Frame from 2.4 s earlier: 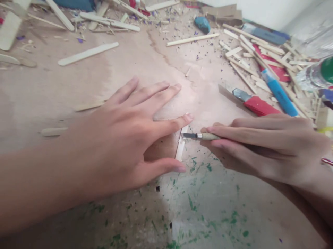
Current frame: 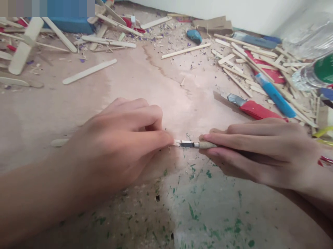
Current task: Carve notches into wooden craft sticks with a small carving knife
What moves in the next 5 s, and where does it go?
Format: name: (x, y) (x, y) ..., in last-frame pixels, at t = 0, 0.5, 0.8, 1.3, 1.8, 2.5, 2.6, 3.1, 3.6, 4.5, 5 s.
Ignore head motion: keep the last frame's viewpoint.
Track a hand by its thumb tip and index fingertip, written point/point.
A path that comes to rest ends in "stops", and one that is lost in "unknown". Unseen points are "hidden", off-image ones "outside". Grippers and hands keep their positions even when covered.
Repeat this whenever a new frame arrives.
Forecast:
left hand: (169, 129)/(163, 147) (164, 131)/(161, 154) (158, 130)/(164, 148) (157, 128)/(164, 149) (159, 130)/(165, 150) (159, 128)/(166, 149) (159, 128)/(168, 148) (163, 130)/(160, 154) (163, 130)/(160, 153) (186, 134)/(184, 136) (162, 132)/(160, 153)
right hand: (209, 150)/(205, 142) (203, 151)/(197, 139) (205, 153)/(200, 142) (203, 149)/(197, 138) (205, 148)/(200, 139) (206, 148)/(201, 138) (205, 146)/(201, 137) (204, 149)/(198, 138) (204, 148)/(198, 138) (205, 150)/(199, 141) (205, 146)/(204, 140)

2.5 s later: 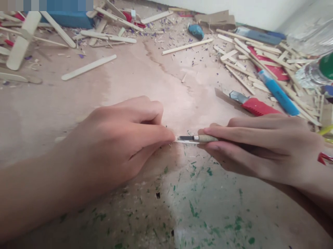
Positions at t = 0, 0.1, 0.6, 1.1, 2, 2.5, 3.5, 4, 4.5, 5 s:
small carving knife with wooden handle: (205, 138) (206, 137) (204, 140) (204, 141) (205, 142) (208, 139) (217, 136) (217, 137) (228, 125) hidden
notched wooden craft stick: (181, 140) (181, 139) (180, 139) (180, 139) (181, 139) (181, 140) (185, 139) (184, 140) (184, 128) (181, 149)
left hand: (160, 125)/(167, 147) (160, 126)/(168, 146) (164, 128)/(161, 151) (164, 128)/(161, 151) (188, 131)/(185, 134) (163, 129)/(160, 151) (157, 132)/(162, 154) (166, 136)/(172, 148) (163, 130)/(170, 140) (166, 144)/(169, 153)
right hand: (207, 146)/(202, 136) (207, 144)/(202, 135) (205, 147)/(200, 136) (205, 146)/(199, 136) (206, 148)/(200, 139) (207, 143)/(206, 137) (223, 136)/(215, 132) (223, 139)/(215, 135) (235, 124)/(229, 124) unknown

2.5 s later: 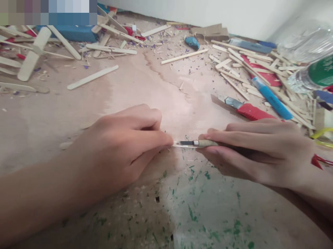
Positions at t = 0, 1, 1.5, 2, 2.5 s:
small carving knife with wooden handle: (204, 143) (213, 140) (213, 142) (223, 130) hidden
notched wooden craft stick: (179, 145) (182, 144) (181, 145) (182, 133) (179, 153)
left hand: (162, 134)/(159, 155) (156, 137)/(161, 158) (165, 141)/(170, 153) (161, 135)/(168, 145) (165, 149)/(168, 157)
right hand: (204, 148)/(202, 142) (218, 140)/(211, 137) (219, 143)/(211, 140) (230, 129)/(224, 129) unknown

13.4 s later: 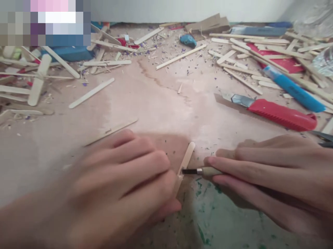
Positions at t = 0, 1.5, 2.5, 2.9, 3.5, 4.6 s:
small carving knife with wooden handle: (210, 172) (209, 175) (216, 170) (222, 159) (214, 166) (205, 166)
notched wooden craft stick: hidden (182, 175) (184, 176) (184, 161) (185, 172) (185, 174)
right hand: (221, 175)/(204, 170) (218, 176)/(206, 169) (224, 172)/(215, 168) (238, 163)/(217, 153) (201, 205)/(197, 173) (213, 170)/(203, 167)

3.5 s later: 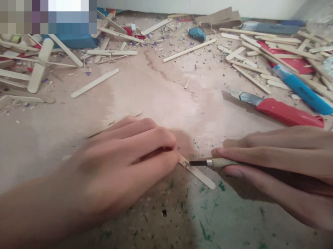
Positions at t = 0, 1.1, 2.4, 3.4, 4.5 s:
small carving knife with wooden handle: (221, 163) (210, 163) (215, 166) stops
notched wooden craft stick: (191, 168) (191, 169) (190, 175) (183, 175) (184, 175)
left hand: (175, 155)/(176, 167) (164, 162)/(168, 187) (174, 159)/(164, 181) (187, 189)/(189, 147) (192, 191)/(190, 145)
right hand: (206, 201)/(203, 169) (219, 167)/(208, 164) (222, 172)/(207, 164) (223, 164)/(204, 166) (223, 166)/(208, 166)

